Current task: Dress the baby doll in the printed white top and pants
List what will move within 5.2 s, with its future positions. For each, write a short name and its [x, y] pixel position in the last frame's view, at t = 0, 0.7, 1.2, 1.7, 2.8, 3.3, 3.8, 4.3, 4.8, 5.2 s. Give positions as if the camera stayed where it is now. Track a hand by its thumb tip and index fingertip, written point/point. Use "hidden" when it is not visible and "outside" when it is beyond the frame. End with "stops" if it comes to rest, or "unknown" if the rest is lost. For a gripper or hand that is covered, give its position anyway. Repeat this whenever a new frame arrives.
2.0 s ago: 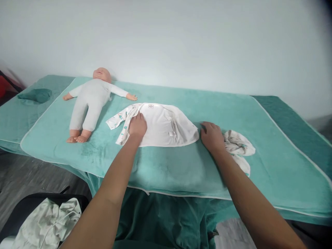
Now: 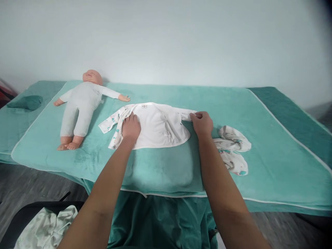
printed white baby top: [152, 125] [152, 125] [153, 125] [153, 125] [152, 126] [151, 126] [151, 126] [147, 128] [145, 129] [144, 129]
left hand: [137, 122]/[136, 116] [137, 121]/[136, 117] [137, 122]/[136, 117] [137, 122]/[137, 117] [137, 122]/[137, 117] [137, 122]/[137, 117] [136, 123]/[140, 116] [109, 130]/[107, 123] [101, 125]/[107, 121] [108, 126]/[113, 124]
right hand: [192, 114]/[197, 115] [193, 110]/[193, 104] [179, 113]/[177, 108] [178, 119]/[176, 114] [177, 144]/[171, 147] [142, 124]/[139, 118] [139, 120]/[138, 111] [136, 120]/[138, 112] [136, 121]/[136, 114] [134, 121]/[133, 118]

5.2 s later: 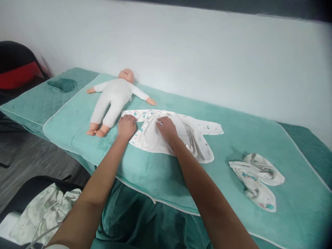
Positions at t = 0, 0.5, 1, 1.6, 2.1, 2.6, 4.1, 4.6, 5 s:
left hand: [132, 122]/[137, 121] [132, 118]/[135, 116] [145, 147]/[147, 138] [139, 146]/[141, 144] [139, 145]/[138, 150] [134, 143]/[138, 139] [144, 142]/[144, 142] [148, 147]/[153, 145] [148, 147]/[150, 147]
right hand: [157, 123]/[156, 120] [154, 114]/[159, 119] [162, 113]/[165, 115] [158, 115]/[159, 115] [163, 110]/[159, 109] [153, 118]/[154, 109] [163, 110]/[161, 109] [162, 115]/[161, 113] [151, 132]/[152, 123]

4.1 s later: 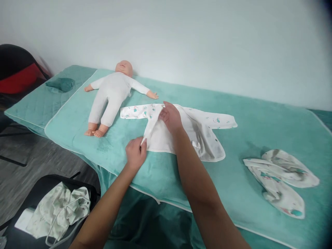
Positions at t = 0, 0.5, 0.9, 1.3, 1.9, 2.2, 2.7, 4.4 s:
left hand: [144, 141]/[144, 141] [149, 146]/[154, 144] [149, 146]/[152, 146] [149, 145]/[151, 145] [144, 149]/[152, 145] [143, 149]/[149, 146] [134, 129]/[134, 121] [123, 123]/[124, 114]
right hand: [164, 105]/[163, 104] [164, 110]/[162, 108] [153, 129]/[153, 119] [151, 159]/[148, 145] [206, 161]/[197, 153] [208, 160]/[199, 158] [219, 144]/[220, 136] [213, 120]/[212, 115]

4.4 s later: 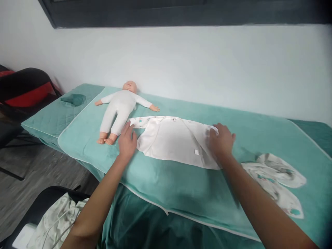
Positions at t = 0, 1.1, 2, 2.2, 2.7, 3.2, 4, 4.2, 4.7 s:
baby doll with white cloth body: [122, 104] [125, 104] [181, 134] [183, 137] stops
left hand: [132, 131]/[133, 123] [117, 98]/[123, 105] [175, 132]/[174, 131] [169, 132]/[172, 132] [164, 132]/[167, 131] [149, 121]/[148, 119] [144, 123]/[143, 119] [145, 124]/[145, 120] [158, 127]/[163, 126]

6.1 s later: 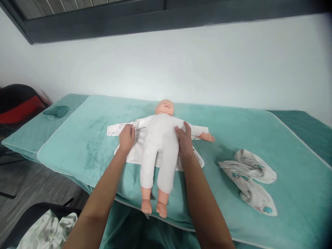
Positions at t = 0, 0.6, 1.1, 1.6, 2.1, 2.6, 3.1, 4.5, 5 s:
baby doll with white cloth body: [161, 137] [149, 140] [148, 140] [149, 140] [149, 140] [149, 140] [148, 139] [141, 134] [149, 137]
printed white baby top: [159, 144] [157, 144] [157, 145] [156, 145] [155, 144] [155, 144] [158, 143] hidden [165, 138]
left hand: [134, 128]/[134, 129] [143, 118]/[143, 122] [140, 129]/[140, 132] [134, 139]/[135, 136] [115, 135]/[111, 131] [109, 138]/[110, 130] [107, 138]/[108, 129] [169, 125]/[171, 121] [177, 124]/[180, 121]
right hand: [176, 127]/[183, 122] [161, 134]/[170, 121] [162, 134]/[168, 122] unknown

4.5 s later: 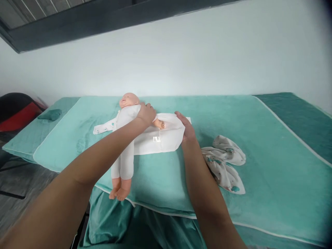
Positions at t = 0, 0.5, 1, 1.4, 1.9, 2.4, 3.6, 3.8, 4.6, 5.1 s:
baby doll with white cloth body: [126, 129] [132, 132] stops
printed white baby top: hidden [144, 132] [137, 131] [134, 130] stops
left hand: [150, 119]/[153, 115] [157, 117]/[160, 114] [129, 112]/[132, 112] [137, 118]/[133, 117] [133, 114]/[131, 116] [121, 119]/[120, 119] [123, 152]/[126, 149] [117, 147]/[116, 143] [104, 139]/[101, 130] [100, 130]/[100, 126]

